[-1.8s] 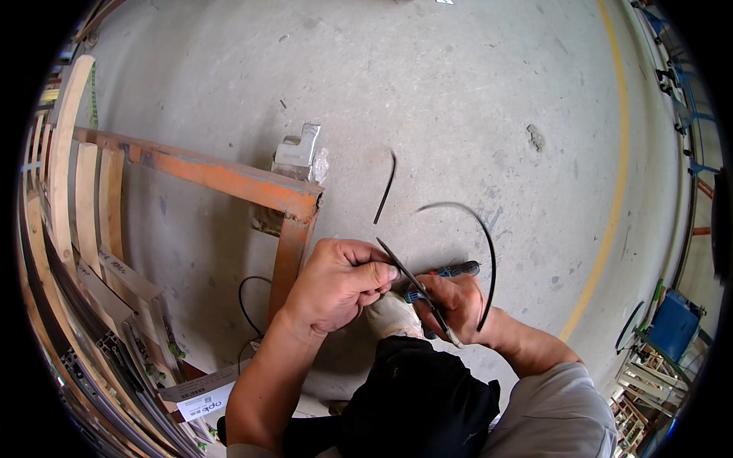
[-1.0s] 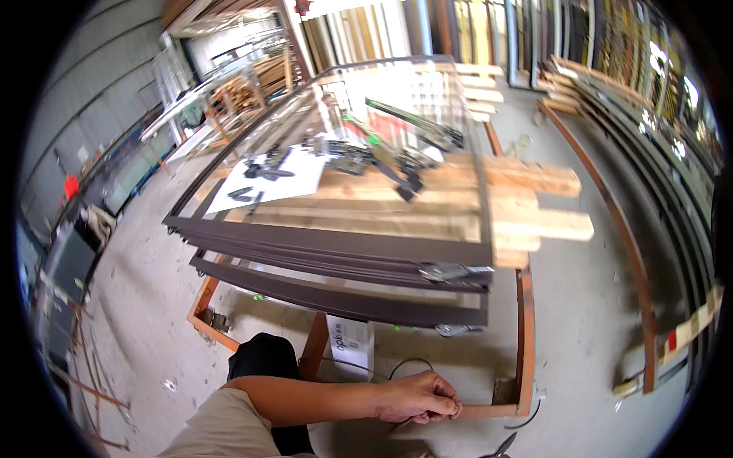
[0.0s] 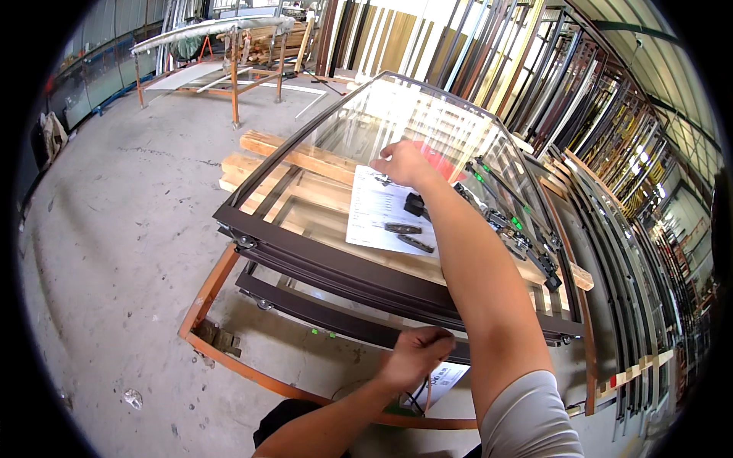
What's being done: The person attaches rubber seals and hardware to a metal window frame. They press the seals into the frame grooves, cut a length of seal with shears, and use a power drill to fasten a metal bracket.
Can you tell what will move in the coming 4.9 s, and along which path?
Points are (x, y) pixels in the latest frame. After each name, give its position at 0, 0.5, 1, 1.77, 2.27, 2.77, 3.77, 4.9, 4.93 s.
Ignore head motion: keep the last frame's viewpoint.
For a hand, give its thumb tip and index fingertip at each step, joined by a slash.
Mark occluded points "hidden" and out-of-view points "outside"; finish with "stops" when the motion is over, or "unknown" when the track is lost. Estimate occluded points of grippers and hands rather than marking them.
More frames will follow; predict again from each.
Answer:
small metal bracket with white tab: (385, 179) (385, 179) (398, 185) hidden hidden hidden hidden outside outside
long dark rubber seal strips: (424, 395) (320, 349) (316, 351) (333, 346) (357, 353) (402, 380) (479, 417) (406, 444) (406, 444)
left hand: (452, 340)/(457, 344) (437, 338)/(441, 345) (435, 341)/(436, 349) (430, 345)/(432, 353) (421, 337)/(424, 345) (435, 365)/(435, 356) (436, 383)/(437, 392) outside outside
right hand: (382, 165)/(386, 165) (384, 184)/(394, 185) (406, 182)/(405, 180) (393, 185)/(391, 180) (388, 179)/(387, 177) (447, 189)/(447, 189) (532, 393)/(531, 394) outside outside

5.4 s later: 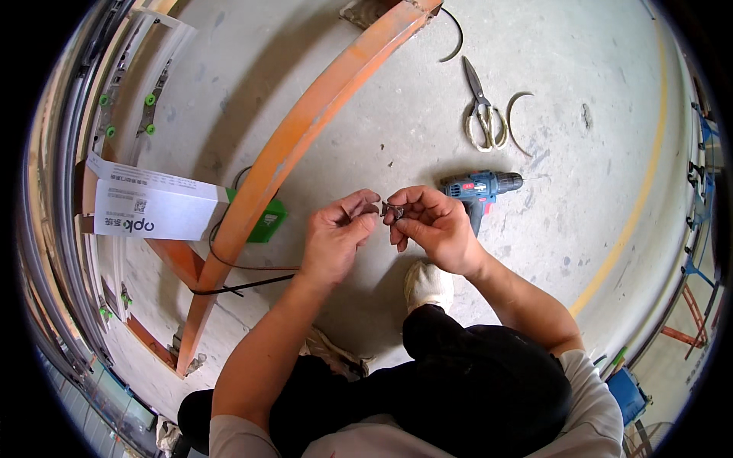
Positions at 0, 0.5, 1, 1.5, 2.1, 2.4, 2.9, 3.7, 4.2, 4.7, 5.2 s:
small metal bracket with white tab: (388, 211) (383, 206) (377, 201) (424, 151) (369, 208) (357, 205) (357, 206) (359, 212) (359, 217) (358, 212) (358, 205)
long dark rubber seal strips: (254, 284) (259, 281) (272, 275) (408, 241) (360, 252) (384, 239) (380, 284) (378, 282) (383, 282) (376, 286) (386, 268)
left hand: (371, 218)/(377, 201) (372, 217)/(381, 209) (380, 218)/(379, 201) (380, 298)/(375, 284) (364, 222)/(368, 199) (354, 216)/(352, 196) (354, 217)/(356, 195) (353, 225)/(360, 204) (359, 232)/(355, 219) (352, 226)/(352, 209) (353, 215)/(353, 198)
right hand: (401, 221)/(393, 204) (384, 216)/(385, 202) (383, 208)/(384, 199) (445, 157)/(434, 151) (400, 220)/(391, 215) (469, 173)/(465, 167) (397, 217)/(395, 214) (385, 220)/(387, 222) (384, 228)/(386, 225) (390, 210)/(391, 209) (423, 197)/(410, 185)

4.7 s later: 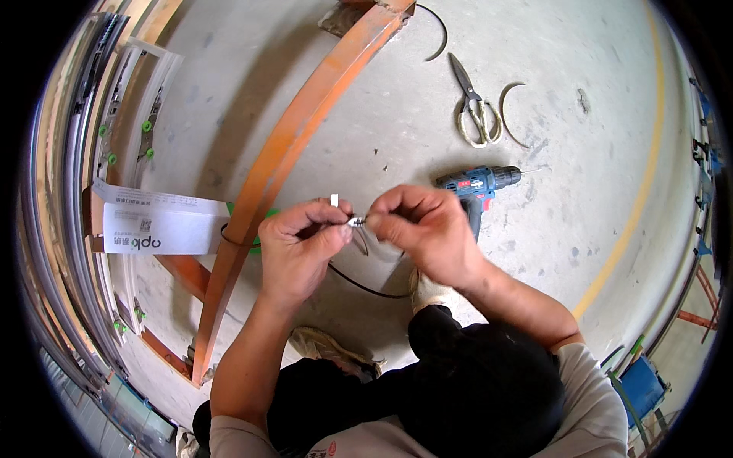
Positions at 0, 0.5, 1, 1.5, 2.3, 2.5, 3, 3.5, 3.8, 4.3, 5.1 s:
small metal bracket with white tab: (347, 219) (345, 211) (348, 210) (346, 214) (346, 216) (347, 216) (345, 215) (346, 215) (347, 220) (347, 224) (352, 240)
long dark rubber seal strips: (369, 290) (375, 271) (366, 282) (367, 268) (371, 272) (373, 267) (376, 263) (376, 261) (377, 262) (370, 277) (381, 297)
left hand: (342, 232)/(341, 216) (340, 221)/(340, 205) (345, 222)/(343, 204) (342, 228)/(340, 209) (342, 230)/(342, 212) (344, 228)/(343, 213) (340, 231)/(343, 210) (339, 229)/(343, 209) (342, 233)/(344, 219) (336, 226)/(342, 215) (347, 248)/(346, 244)
right hand: (378, 214)/(379, 213) (408, 199)/(394, 188) (396, 213)/(387, 204) (378, 229)/(376, 214) (378, 223)/(380, 217) (380, 222)/(381, 218) (377, 223)/(380, 221) (377, 225)/(382, 222) (379, 226)/(386, 225) (367, 232)/(365, 229) (367, 252)/(364, 251)

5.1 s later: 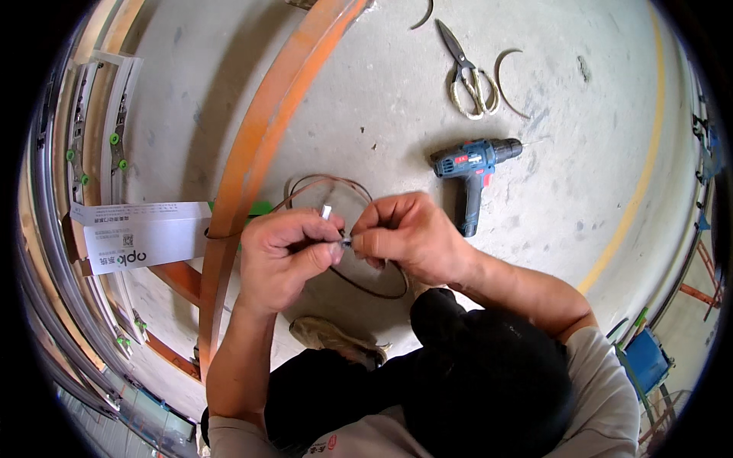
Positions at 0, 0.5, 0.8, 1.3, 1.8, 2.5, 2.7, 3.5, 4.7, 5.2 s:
blue cordless drill: (471, 161) (471, 161) (471, 161) (471, 161) (471, 161) (471, 161) (471, 161) (519, 204) (400, 259) (432, 233)
small metal bracket with white tab: (339, 235) (349, 192) (297, 165) (263, 171) (314, 180) (333, 197) (333, 195) (256, 168) (207, 195) (184, 176)
long dark rubber seal strips: (376, 294) (329, 296) (336, 259) (333, 279) (341, 274) (372, 278) (369, 277) (325, 266) (289, 238) (288, 227)
left hand: (334, 244)/(332, 240) (343, 214)/(349, 199) (304, 197)/(311, 182) (265, 191)/(281, 174) (311, 201)/(324, 195) (351, 212)/(356, 216) (349, 216)/(353, 221) (286, 166)/(295, 172) (229, 160)/(237, 164) (214, 144)/(233, 141)
right hand: (356, 245)/(354, 244) (353, 243)/(350, 248) (355, 296)/(342, 285) (379, 248)/(366, 236) (382, 147)/(389, 141) (361, 208)/(363, 202) (422, 194)/(435, 171) (454, 239)/(467, 175) (393, 265)/(387, 220) (400, 267)/(408, 183)

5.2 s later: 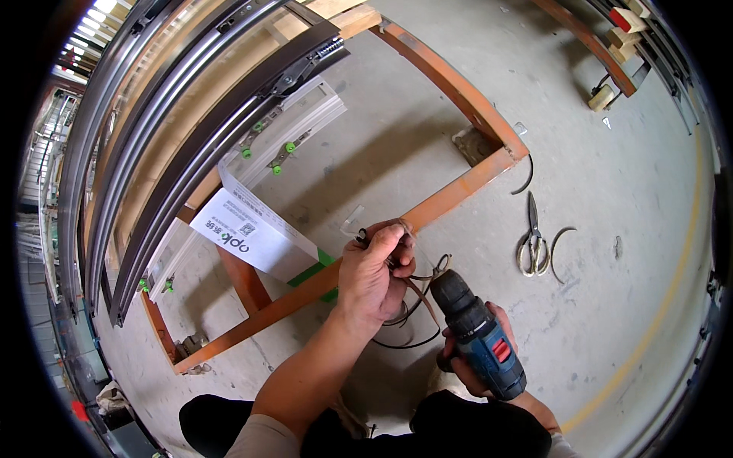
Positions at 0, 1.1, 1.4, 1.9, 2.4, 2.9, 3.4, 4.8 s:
blue cordless drill: (483, 341) (472, 357) (470, 358) (467, 362) (472, 360) (471, 358) (468, 360) (462, 360)
small metal bracket with white tab: (354, 229) (365, 232) (367, 234) (372, 239) (376, 244) (377, 246) (377, 249) (375, 259)
long dark rubber seal strips: (415, 302) (397, 310) (398, 311) (395, 309) (395, 313) (394, 315) (392, 314) (437, 296)
left hand: (392, 226)/(403, 231) (353, 224)/(382, 248) (356, 226)/(385, 251) (356, 229)/(380, 256) (364, 237)/(385, 264) (366, 240)/(385, 268) (367, 236)/(387, 259) (370, 236)/(392, 267)
right hand: (454, 357)/(481, 305) (446, 365)/(471, 323) (449, 368)/(471, 323) (448, 386)/(468, 324) (449, 376)/(463, 325) (446, 375)/(462, 321) (447, 374)/(461, 324) (441, 383)/(458, 319)

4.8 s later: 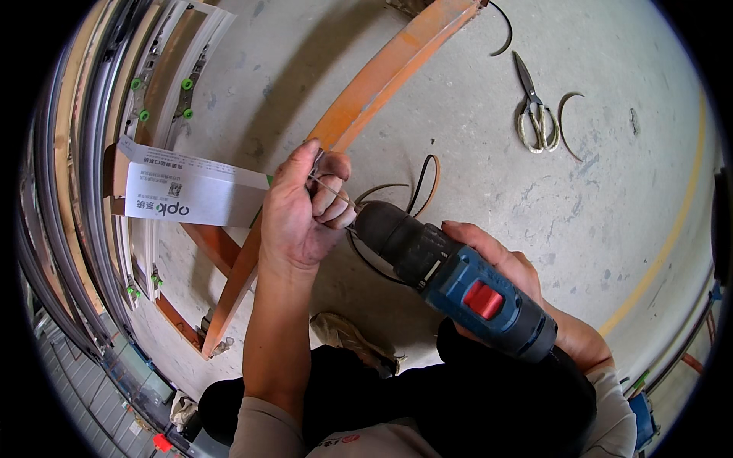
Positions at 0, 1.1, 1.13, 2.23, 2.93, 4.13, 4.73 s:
blue cordless drill: (464, 283) (497, 283) (505, 284) (550, 277) (547, 277) (585, 190) (563, 228)
small metal bracket with white tab: (315, 166) (349, 166) (356, 166) (443, 188) (452, 192) (509, 229) (495, 128)
long dark rubber seal strips: (415, 195) (387, 230) (390, 231) (445, 263) (391, 210) (356, 222) (323, 238)
left hand: (302, 140)/(339, 170) (338, 140)/(367, 172) (345, 140)/(373, 172) (447, 172)/(453, 193) (451, 176)/(462, 196) (508, 252)/(496, 248) (501, 177)/(485, 117)
right hand: (444, 318)/(447, 223) (493, 295)/(489, 234) (503, 294)/(501, 235) (562, 283)/(550, 245) (559, 274)/(551, 236) (593, 202)/(593, 170) (474, 237)/(460, 182)

